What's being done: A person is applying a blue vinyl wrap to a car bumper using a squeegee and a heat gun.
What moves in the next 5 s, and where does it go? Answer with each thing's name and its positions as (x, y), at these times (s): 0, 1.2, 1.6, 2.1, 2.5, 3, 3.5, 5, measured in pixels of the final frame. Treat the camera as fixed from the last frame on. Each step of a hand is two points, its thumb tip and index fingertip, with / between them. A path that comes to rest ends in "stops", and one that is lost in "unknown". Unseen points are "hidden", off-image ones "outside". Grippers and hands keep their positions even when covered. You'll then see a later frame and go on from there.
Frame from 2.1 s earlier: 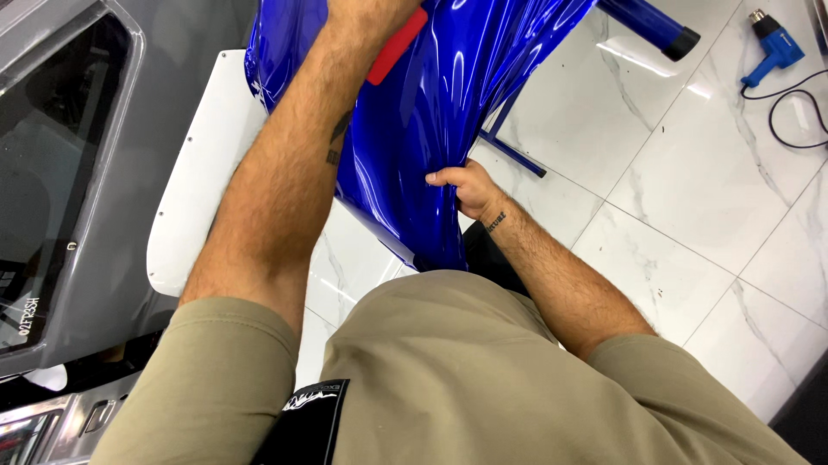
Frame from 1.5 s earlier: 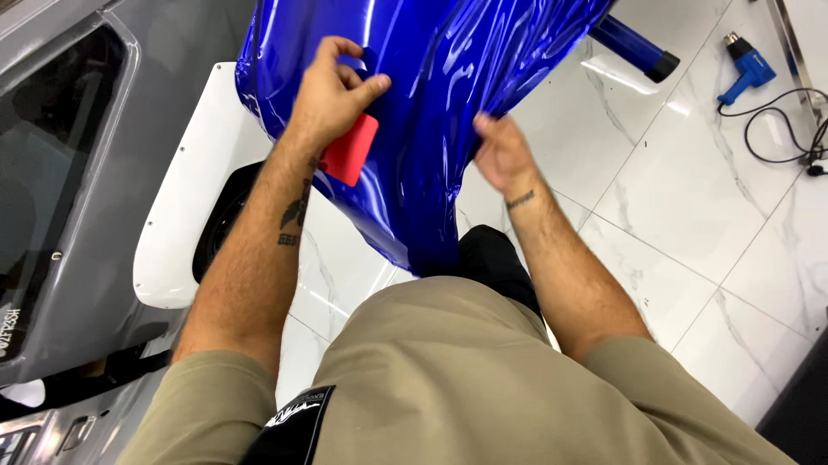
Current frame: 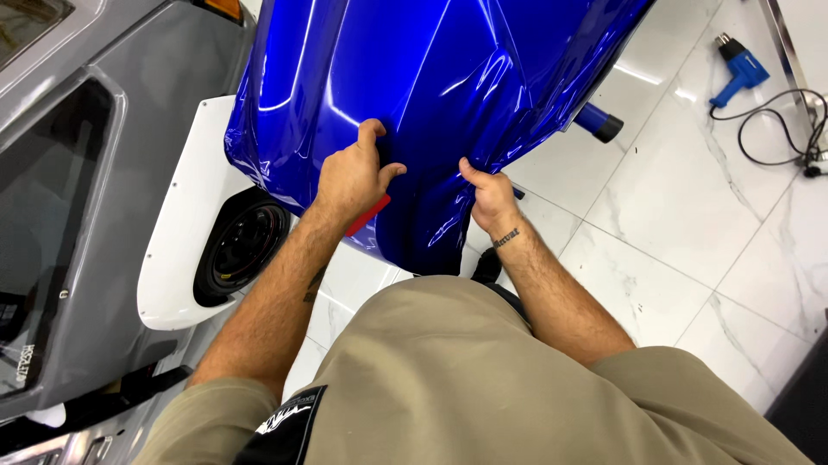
red squeegee: (365, 213) hidden (387, 222) (392, 284) (507, 274) (690, 230) (794, 149) outside
left hand: (399, 168)/(381, 135) (420, 179)/(402, 129) (420, 177)/(403, 143) (389, 222)/(390, 233) (483, 220)/(491, 201) (490, 116)/(500, 53) (488, 125)/(496, 62) (582, 115)/(514, 87)
right hand: (465, 160)/(463, 154) (470, 158)/(464, 146) (469, 163)/(465, 147) (467, 253)/(470, 235) (493, 283)/(496, 267) (675, 233)/(677, 216) (781, 153)/(781, 137) outside

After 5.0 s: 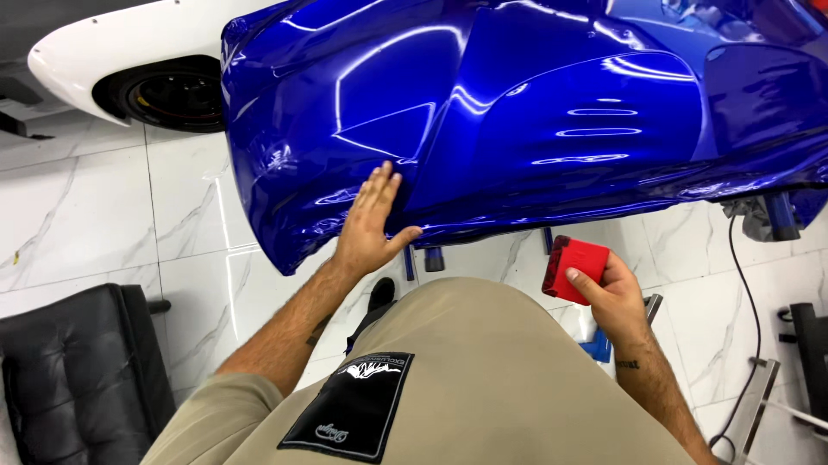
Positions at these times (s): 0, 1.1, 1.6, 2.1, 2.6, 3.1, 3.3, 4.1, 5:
red squeegee: (576, 270) (660, 298) (668, 259) (699, 264) (701, 266) (709, 290) (704, 287) (702, 304) (693, 292)
left hand: (423, 236)/(402, 177) (458, 172)/(460, 142) (478, 135)/(472, 124) (511, 94)/(510, 84) (557, 88)/(558, 77) (571, 66)/(575, 53) (574, 67)/(579, 62) (646, 64)/(649, 58) (673, 89)/(675, 75)
right hand: (568, 273)/(577, 254) (657, 296)/(661, 278) (671, 256)/(671, 244) (701, 262)/(699, 251) (703, 263)/(700, 252) (710, 286)/(710, 275) (708, 284)/(708, 275) (706, 301)/(707, 293) (697, 289)/(697, 280)

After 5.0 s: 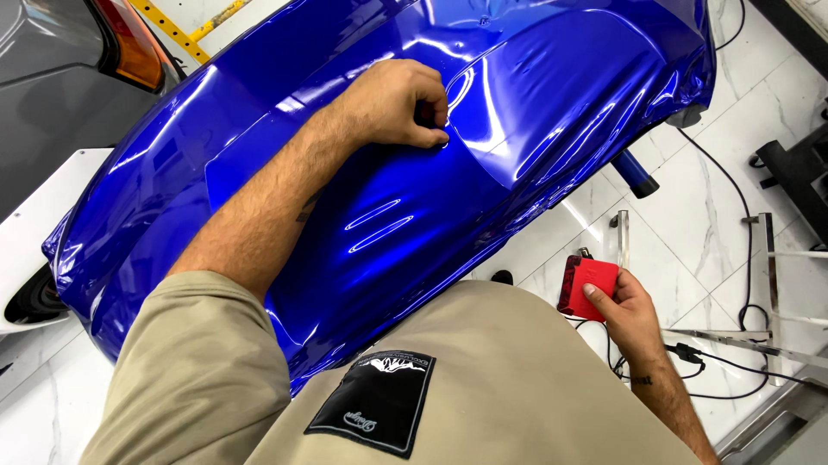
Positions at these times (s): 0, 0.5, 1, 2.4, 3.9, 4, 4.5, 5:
red squeegee: (589, 288) (599, 268) (621, 223) (609, 225) (706, 164) (712, 144) (718, 107) (766, 90)
left hand: (445, 137)/(438, 125) (454, 171)/(448, 135) (496, 191)/(447, 151) (499, 213)/(412, 157) (467, 164)/(435, 122) (472, 173)/(440, 131) (518, 117)/(482, 78) (631, 99)/(564, 54)
right hand: (589, 287)/(591, 270) (597, 269)/(599, 250) (619, 224)/(618, 202) (608, 226)/(600, 205) (716, 159)/(702, 152) (720, 139)/(706, 132) (718, 135)/(694, 95) (764, 82)/(743, 60)

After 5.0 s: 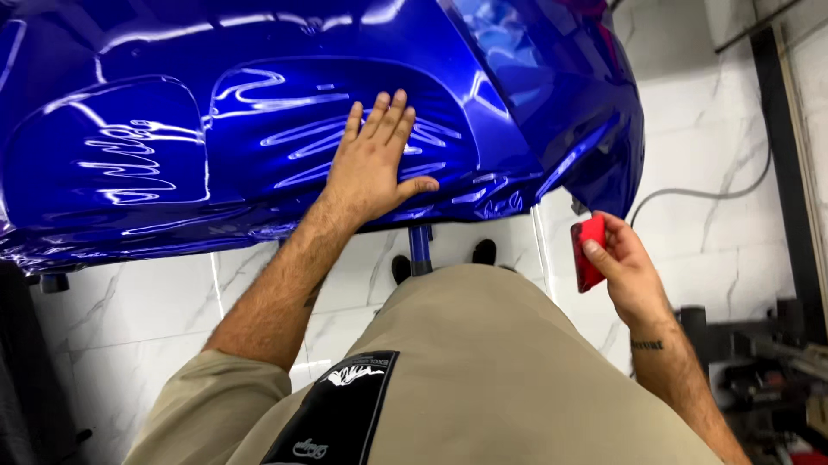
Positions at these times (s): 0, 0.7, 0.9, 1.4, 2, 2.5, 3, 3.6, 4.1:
red squeegee: (590, 252) (423, 260) (382, 267) (378, 264) (374, 261) (376, 257) (370, 259) (363, 261) (363, 249)
left hand: (439, 188)/(411, 112) (422, 174)/(416, 179) (407, 184)/(381, 150) (416, 193)/(380, 154) (409, 186)/(376, 144) (404, 178)/(376, 144) (402, 188)/(376, 151) (404, 196)/(377, 152) (402, 173)/(385, 134)
right hand: (587, 244)/(594, 214) (462, 157)/(459, 149) (467, 101)/(466, 86) (448, 74)/(463, 63) (383, 61)/(397, 40) (445, 94)/(447, 24) (458, 92)/(459, 42) (478, 165)/(501, 80) (506, 113)/(498, 98)

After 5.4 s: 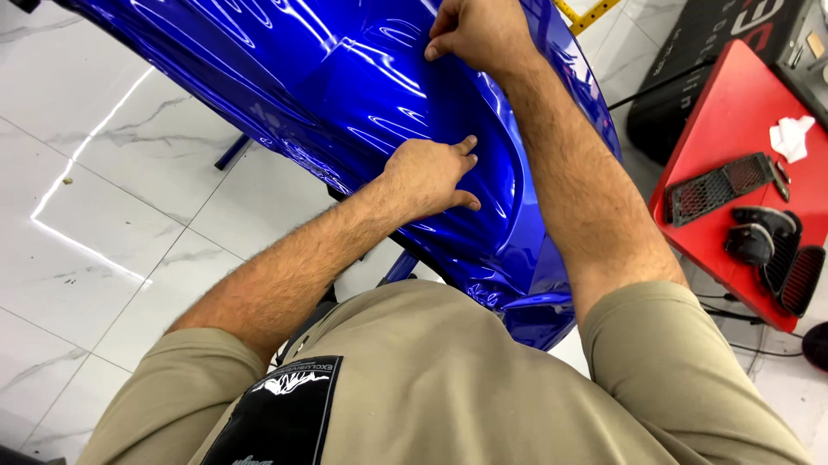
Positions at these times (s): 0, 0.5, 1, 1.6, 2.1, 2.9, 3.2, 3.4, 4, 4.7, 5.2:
red squeegee: hidden hidden hidden hidden (375, 182) (441, 221) (480, 240) (499, 247) (504, 274) (502, 280) (497, 285)
left hand: (479, 209)/(472, 157) (444, 145)/(410, 83) (438, 145)/(405, 85) (438, 145)/(408, 91) (436, 138)/(408, 96) (394, 11)/(384, 9) (386, 31)/(370, 29) (373, 39)/(352, 39) (324, 101)/(317, 105) (314, 122)/(311, 120) (320, 121)/(315, 128)
right hand: (425, 59)/(434, 44) (411, 13)/(419, 10) (425, 43)/(453, 33) (423, 16)/(437, 23) (407, 30)/(442, 19) (451, 212)/(445, 201) (491, 235)/(488, 224) (510, 242)/(508, 232) (517, 270)/(514, 267) (513, 277)/(514, 265) (510, 283)/(509, 271)

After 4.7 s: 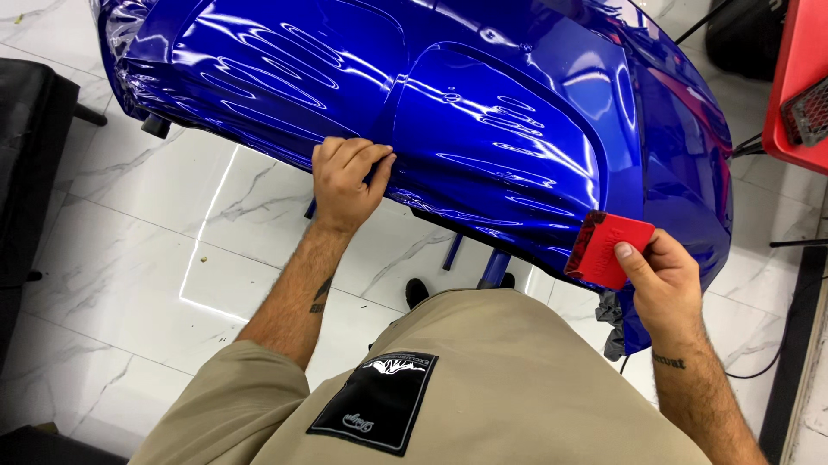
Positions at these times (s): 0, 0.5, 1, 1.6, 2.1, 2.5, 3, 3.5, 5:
red squeegee: (609, 251) (605, 257) (625, 246) (653, 231) (675, 234) (675, 242) (676, 255) (665, 254) (651, 259)
left hand: (392, 151)/(389, 150) (396, 148)/(393, 156) (387, 150)/(388, 146) (390, 151)/(386, 148) (386, 116)/(390, 122) (398, 79)/(397, 81) (411, 49)/(411, 49) (437, 41)/(426, 26) (487, 67)/(494, 18)
right hand: (622, 245)/(619, 233) (620, 252)/(615, 240) (639, 241)/(633, 228) (667, 227)/(658, 214) (690, 230)/(682, 220) (690, 237)/(683, 227) (690, 250)/(684, 240) (679, 249)/(675, 238) (665, 255)/(660, 246)

